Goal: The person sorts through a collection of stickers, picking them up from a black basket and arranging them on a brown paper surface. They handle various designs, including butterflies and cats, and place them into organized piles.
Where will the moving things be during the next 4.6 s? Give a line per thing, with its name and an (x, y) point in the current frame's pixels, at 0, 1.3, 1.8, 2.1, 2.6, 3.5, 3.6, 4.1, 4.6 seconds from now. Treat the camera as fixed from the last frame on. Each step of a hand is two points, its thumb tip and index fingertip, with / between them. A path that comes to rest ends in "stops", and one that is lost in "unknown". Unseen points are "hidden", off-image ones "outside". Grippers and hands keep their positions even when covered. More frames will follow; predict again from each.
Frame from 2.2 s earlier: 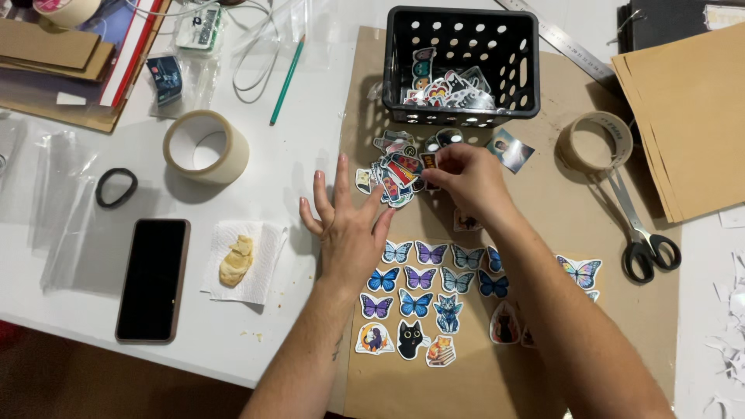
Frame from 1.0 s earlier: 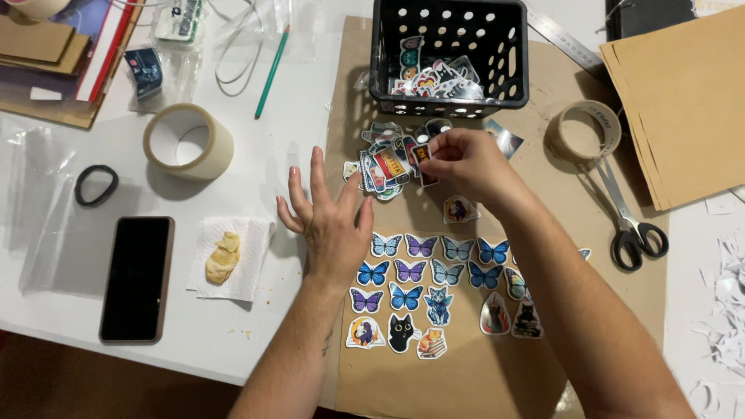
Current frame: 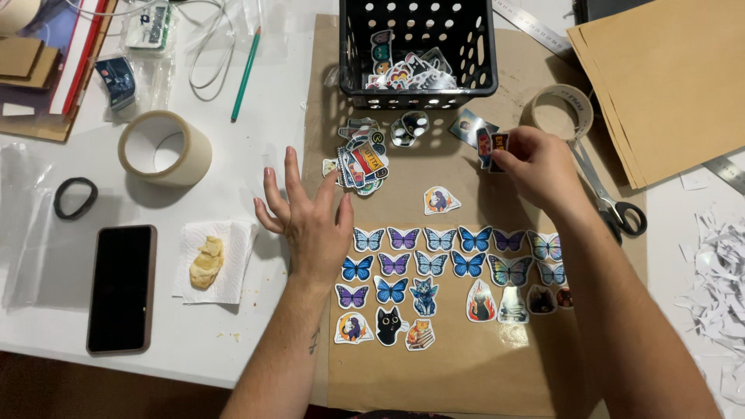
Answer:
long red and orange text sticker: (491, 150) (506, 182) stops
yellow and red label sticker: (369, 158) (365, 156) (508, 163) (522, 223) (439, 261) (512, 177) stops
left hand: (344, 196)/(336, 177) (375, 206)/(355, 186) (373, 203)/(348, 179) (384, 212)/(367, 186) (411, 250)/(418, 254) (339, 204)/(341, 193) (328, 198)/(331, 185) (357, 199)/(336, 176) (354, 202)/(336, 176)
right hand: (495, 157)/(500, 144) (369, 167)/(381, 146) (502, 174)/(501, 163) (517, 212)/(503, 203) (461, 299)/(448, 276) (515, 183)/(518, 164) (516, 181)/(524, 155) (416, 139)/(437, 135) (416, 134)/(430, 116)

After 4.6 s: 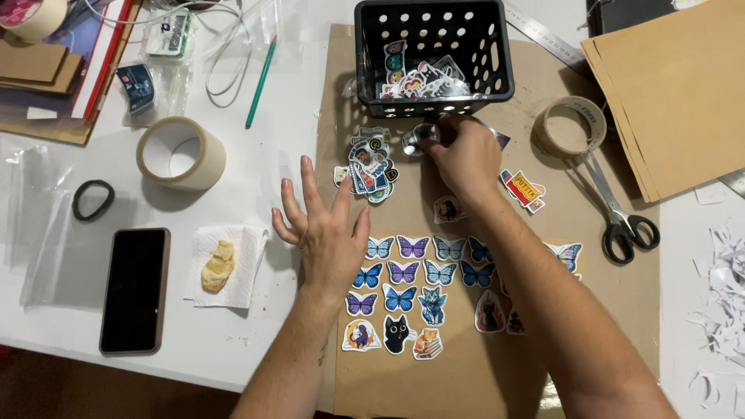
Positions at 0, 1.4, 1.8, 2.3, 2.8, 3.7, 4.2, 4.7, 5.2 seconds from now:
round dark green and white stickers: (421, 139) (415, 147) (449, 207) hidden hidden hidden (446, 221) stops
white and blue portrait sticker: (365, 158) (365, 158) (365, 158) (367, 161) (361, 156) (385, 197) (489, 138) stops
sticker of black circles in a row: hidden hidden hidden hidden hidden (369, 205) (399, 223) (389, 223) (464, 192)
left hand: (366, 209)/(348, 184) (362, 209)/(350, 185) (358, 208)/(349, 185) (363, 207)/(361, 197) (356, 202)/(348, 186) (355, 209)/(351, 219) (352, 204)/(348, 211) (350, 201)/(346, 217) (354, 206)/(347, 222)
right hand: (428, 144)/(442, 126) (413, 154)/(421, 142) (463, 211)/(463, 195) (370, 168)/(388, 147) (366, 166)/(375, 156) (391, 202)/(395, 195) (489, 151)/(514, 139) (397, 232)/(401, 220) (472, 202)/(475, 194)

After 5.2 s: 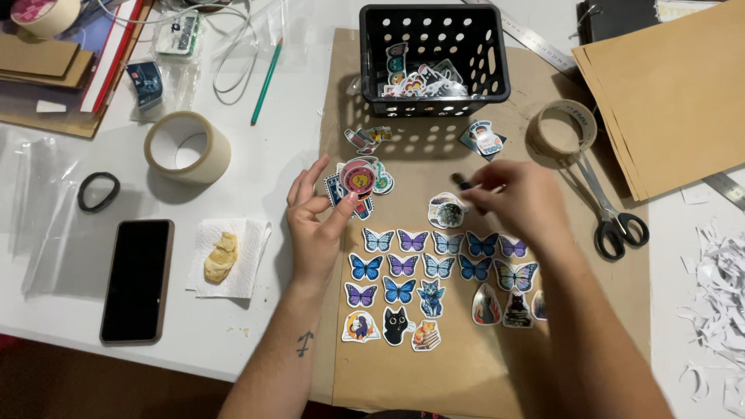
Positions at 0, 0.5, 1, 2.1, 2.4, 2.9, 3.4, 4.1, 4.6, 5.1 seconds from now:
sticker of black circles in a row: (463, 183) (531, 180) stops
round pink sticker with yellow center: (359, 178) (425, 275) (430, 267) (456, 196) (472, 199) (516, 172) (525, 166) stops
round pink sticker with white cat: hidden (406, 228) (406, 228) (443, 207) (448, 204) stops
small orange and black sticker: hidden (376, 196) (358, 184) (354, 184) (354, 184) (363, 189) (413, 193) (471, 195) (451, 212) (451, 212)
pale cat sticker with lettering: hidden (378, 183) (365, 167) (362, 168) (362, 167) (370, 172) (420, 178) (422, 184) (433, 191) (472, 186)
blue postage stamp sticker: (343, 193) (363, 201) (341, 186) (337, 187) (337, 187) (346, 191) (397, 191) (402, 189) (413, 196) (411, 195)
left hand: (357, 196)/(350, 213) (374, 201)/(367, 211) (351, 192)/(350, 202) (348, 192)/(347, 199) (349, 193)/(347, 196) (355, 196)/(336, 233) (406, 203)/(394, 223) (413, 198)/(402, 214) (422, 208)/(410, 221) (415, 203)/(405, 217)
right hand: (470, 196)/(473, 188) (401, 201)/(413, 179) (423, 287)/(428, 268) (446, 205)/(452, 195) (464, 207)/(463, 197) (506, 174)/(519, 174) (414, 213)/(436, 169) (477, 190)/(475, 183) (430, 195)/(439, 176) (469, 184)/(467, 169)

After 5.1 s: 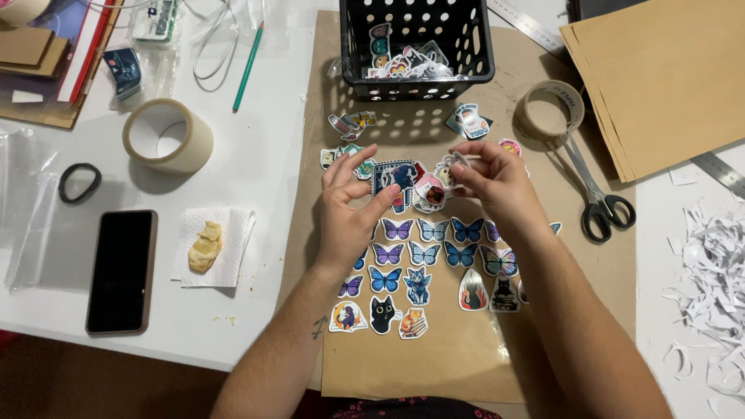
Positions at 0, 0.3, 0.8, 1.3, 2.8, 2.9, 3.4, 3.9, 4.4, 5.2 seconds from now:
pale cat sticker with lettering: (454, 170) (431, 196) (431, 196) hidden hidden hidden hidden hidden hidden hidden
dark blue illustrated sticker: (402, 177) (402, 177) (419, 170) (441, 189) hidden hidden hidden hidden hidden hidden
elongated red and blue sticker: (400, 200) (401, 200) (400, 191) (396, 189) (506, 155) (506, 155) (506, 155) (506, 155) hidden hidden
black cat sticker with white border: hidden hidden hidden hidden (397, 183) (402, 185) (442, 171) (431, 193) stops
blue postage stamp sticker: (392, 180) (393, 180) (394, 180) (393, 180) (395, 184) (399, 183) (394, 180) (407, 186) (512, 146) hidden
basketball sticker with red banner: hidden hidden hidden hidden hidden hidden (417, 167) (388, 181) (400, 180) (455, 133)
left hand: (396, 188)/(388, 203) (398, 188)/(389, 203) (403, 189)/(394, 203) (397, 183)/(387, 201) (400, 188)/(389, 197) (404, 193)/(390, 200) (389, 181)/(387, 193) (400, 191)/(389, 196) (389, 182)/(389, 197) (366, 164)/(368, 157)
right hand: (453, 168)/(452, 153) (447, 179)/(452, 162) (419, 171)/(426, 155) (440, 167)/(454, 154) (418, 198)/(435, 172) (400, 195)/(418, 165) (442, 168)/(447, 158) (416, 181)/(423, 167) (528, 137)/(523, 128) (459, 144)/(471, 124)

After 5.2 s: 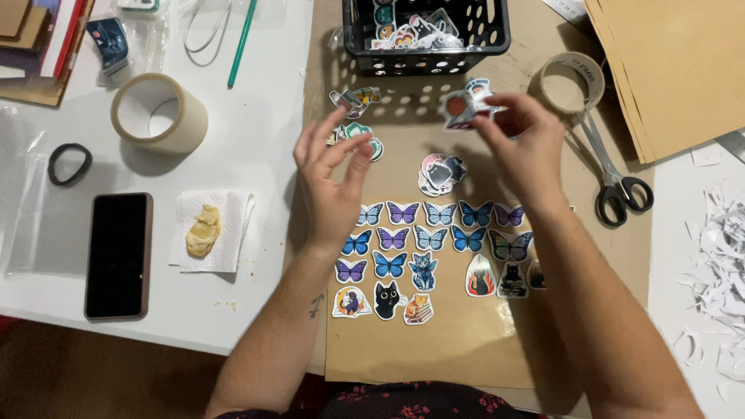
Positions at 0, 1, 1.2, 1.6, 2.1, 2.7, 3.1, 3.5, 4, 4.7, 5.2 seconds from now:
basketball sticker with red banner: (464, 111) (493, 106) stops
green and white emblem sticker: (361, 141) (347, 144) (347, 141) (377, 129) (477, 144) (493, 166) (501, 160) (514, 155) (508, 157) (480, 154) (479, 153)
green avocado sticker: hidden hidden hidden (383, 160) (464, 178) (474, 202) (478, 193) (491, 191) (468, 178) (463, 162) (451, 152)
small dark cat sticker with yellow patch: hidden hidden hidden hidden (389, 164) (436, 175) (442, 170) (438, 178) hidden hidden hidden
small gray and green cup sticker: hidden hidden hidden (357, 143) (445, 149) (458, 168) (468, 163) (481, 159) (459, 158) (457, 153) (442, 141)
left hand: (370, 145)/(373, 137) (348, 161)/(336, 138) (347, 162)/(333, 139) (350, 148)/(342, 147) (390, 169)/(376, 163) (455, 175)/(453, 166) (443, 183)/(435, 173) (439, 170)/(426, 144) (455, 172)/(448, 168) (456, 167)/(449, 159) (442, 158)/(436, 159)
right hand: (470, 123)/(482, 101) (359, 163)/(360, 129) (355, 157)/(356, 128) (371, 150)/(371, 133) (459, 160)/(462, 151) (479, 183)/(479, 173) (478, 175)/(478, 165) (496, 171)/(495, 160) (478, 167)/(486, 143) (472, 154)/(471, 139) (478, 159)/(480, 127)

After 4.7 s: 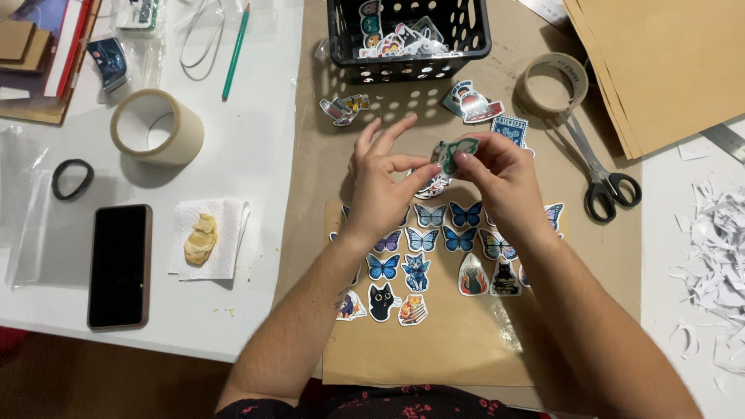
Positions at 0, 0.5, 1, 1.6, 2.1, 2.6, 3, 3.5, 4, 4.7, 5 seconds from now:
black perforated plastic basket: (409, 22) (409, 22) (409, 22) (409, 22) (409, 22) (409, 22) (409, 22) (409, 22) (409, 22) (350, 78) (357, 94)
green and white emblem sticker: (461, 155) (460, 154) (464, 150) (491, 134) (455, 132) (473, 110) (473, 110) (473, 110) (473, 110) hidden hidden
green avocado sticker: (446, 163) (433, 154) (429, 146) (419, 144) hidden hidden hidden hidden hidden hidden hidden
small gray and green cup sticker: (439, 155) (424, 143) (418, 138) (428, 150) hidden hidden hidden hidden hidden hidden hidden
small bunch of gray, red and yellow stickers: (343, 108) (343, 108) (343, 108) (343, 108) (343, 108) (343, 108) (346, 116) (355, 120) (503, 100) (500, 109) (500, 109)
left hand: (438, 168)/(432, 161) (424, 160)/(420, 161) (419, 155)/(414, 158) (420, 158)/(416, 158) (422, 152)/(415, 147) (348, 140)/(324, 108) (356, 148)/(338, 124) (361, 153)/(351, 120) (334, 132)/(323, 116) (297, 112)/(299, 125) (294, 128)/(292, 103)
right hand: (455, 155)/(453, 141) (460, 159)/(461, 129) (468, 149)/(470, 128) (493, 134)/(503, 119) (446, 138)/(453, 115) (381, 128)/(373, 112) (357, 127)/(364, 101) (350, 122)/(365, 101) (503, 86)/(505, 76) (421, 92)/(414, 94) (403, 89)/(391, 82)

